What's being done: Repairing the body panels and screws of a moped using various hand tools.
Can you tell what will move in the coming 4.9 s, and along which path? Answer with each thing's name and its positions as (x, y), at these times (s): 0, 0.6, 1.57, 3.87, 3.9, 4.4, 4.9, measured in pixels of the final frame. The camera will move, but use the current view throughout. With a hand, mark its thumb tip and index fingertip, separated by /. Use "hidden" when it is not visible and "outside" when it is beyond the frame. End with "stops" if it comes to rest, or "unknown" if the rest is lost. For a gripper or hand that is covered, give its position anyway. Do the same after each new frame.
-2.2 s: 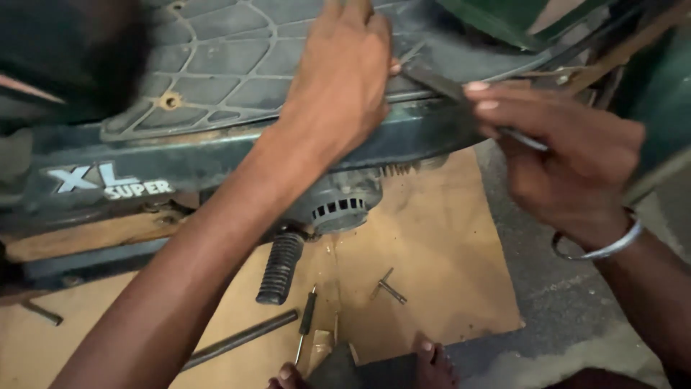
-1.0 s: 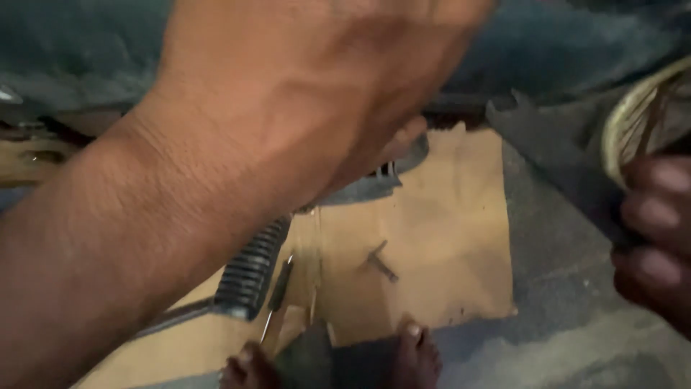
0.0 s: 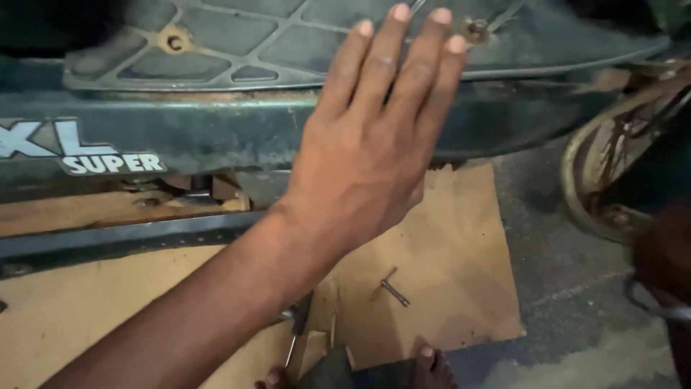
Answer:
flat dark open-ended spanner: (585, 179) (631, 55) outside hidden hidden hidden hidden
left hand: (407, 132)/(449, 41) (427, 187)/(453, 61) outside (458, 18)/outside (458, 18)/outside (465, 9)/(461, 13) (435, 37)/outside
right hand: (421, 349)/(431, 351) (627, 62)/(689, 25) outside outside outside outside unknown

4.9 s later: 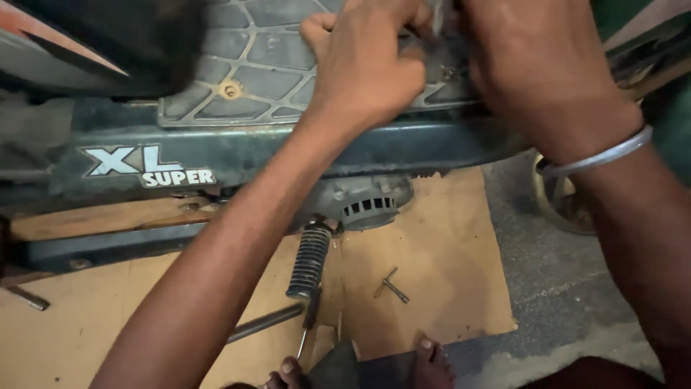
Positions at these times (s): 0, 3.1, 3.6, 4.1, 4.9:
flat dark open-ended spanner: hidden (516, 176) (494, 177) (501, 158) hidden

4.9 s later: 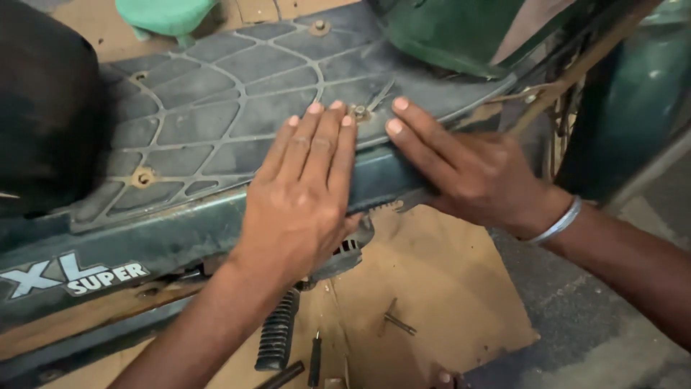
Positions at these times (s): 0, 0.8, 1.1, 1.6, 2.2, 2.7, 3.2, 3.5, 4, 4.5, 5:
flat dark open-ended spanner: hidden (441, 193) (451, 189) (446, 177) (423, 168) (417, 168) (437, 164) (487, 110) (390, 98) (379, 109) (354, 121)
left hand: (352, 221)/(348, 117) (326, 77)/(318, 77) (367, 12)/(350, 0) (381, 36)/outside (378, 49)/(369, 5) (383, 49)/outside (380, 15)/outside outside outside (313, 18)/(318, 7) (319, 22)/outside
right hand: (429, 178)/(395, 122) (445, 175)/(405, 118) (444, 172)/(413, 114) (449, 152)/(405, 103) (431, 133)/(414, 86) (413, 157)/(399, 96) (424, 187)/(406, 94) (466, 141)/(459, 58) (373, 122)/(348, 79) (363, 122)/(338, 90) (360, 148)/(334, 94)

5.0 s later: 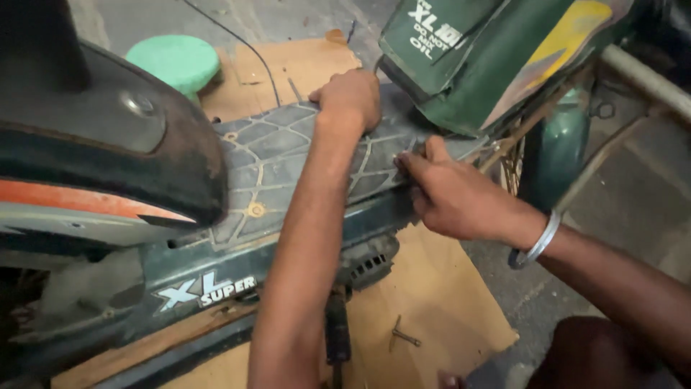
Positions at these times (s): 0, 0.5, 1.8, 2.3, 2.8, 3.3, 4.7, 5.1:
flat dark open-ended spanner: (416, 176) (473, 181) (459, 174) (454, 168) (450, 167) (456, 170) hidden (459, 191)
left hand: (370, 109)/(367, 92) (420, 161)/(392, 154) (409, 169)/(423, 155) (407, 169)/(424, 155) (406, 168)/(424, 157) (429, 171)/(413, 161) (370, 160)/(378, 144) (380, 171)/(402, 145)
right hand: (422, 193)/(400, 159) (482, 200)/(463, 161) (475, 182)/(442, 166) (472, 179)/(442, 162) (468, 176)/(436, 158) (485, 187)/(472, 172) (373, 107)/(381, 97) (466, 217)/(462, 192)

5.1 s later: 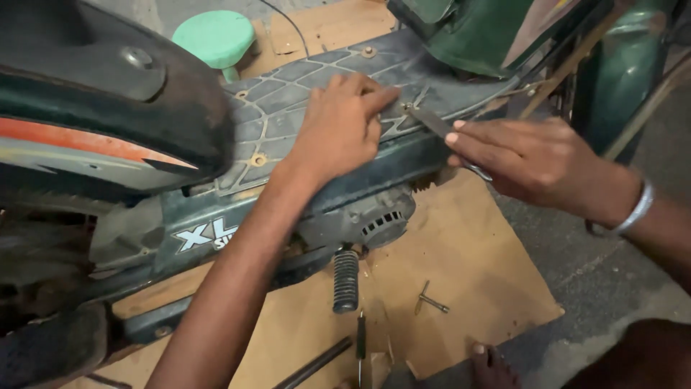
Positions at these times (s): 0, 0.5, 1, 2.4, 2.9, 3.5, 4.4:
flat dark open-ended spanner: (449, 137) (470, 118) (471, 115) (455, 112) (459, 110) (451, 98) (452, 102)
left hand: (371, 123)/(394, 92) (375, 126)/(407, 99) (374, 128)/(408, 102) (396, 122)/(399, 108) (397, 118)/(399, 101) (396, 113)/(398, 97) (406, 119)/(403, 102)
right hand: (459, 167)/(451, 137) (473, 141)/(472, 117) (475, 134)/(473, 115) (474, 111)/(459, 105) (467, 119)/(472, 103) (464, 105)/(452, 90) (461, 104)/(456, 95)

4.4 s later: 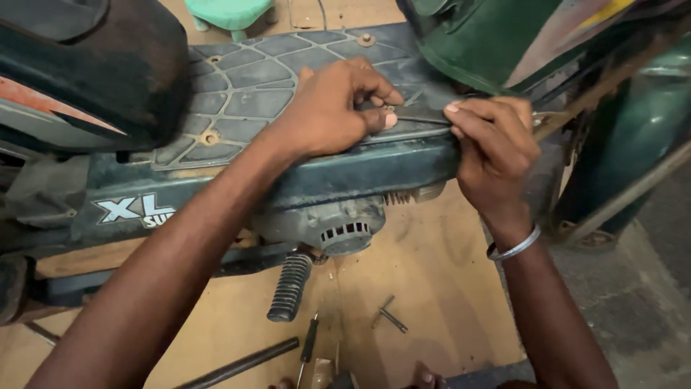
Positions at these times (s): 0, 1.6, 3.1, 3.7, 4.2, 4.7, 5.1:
flat dark open-ended spanner: (441, 117) (328, 89) (419, 324) (393, 299) stops
left hand: (392, 124)/(394, 104) (346, 98)/(339, 96) unknown
right hand: (457, 121)/(452, 109) (335, 32)/(353, 34) (403, 302)/(410, 294) (340, 233)/(388, 151) (335, 218)/(385, 148) (369, 176)/(381, 121) (375, 117)/(347, 100)

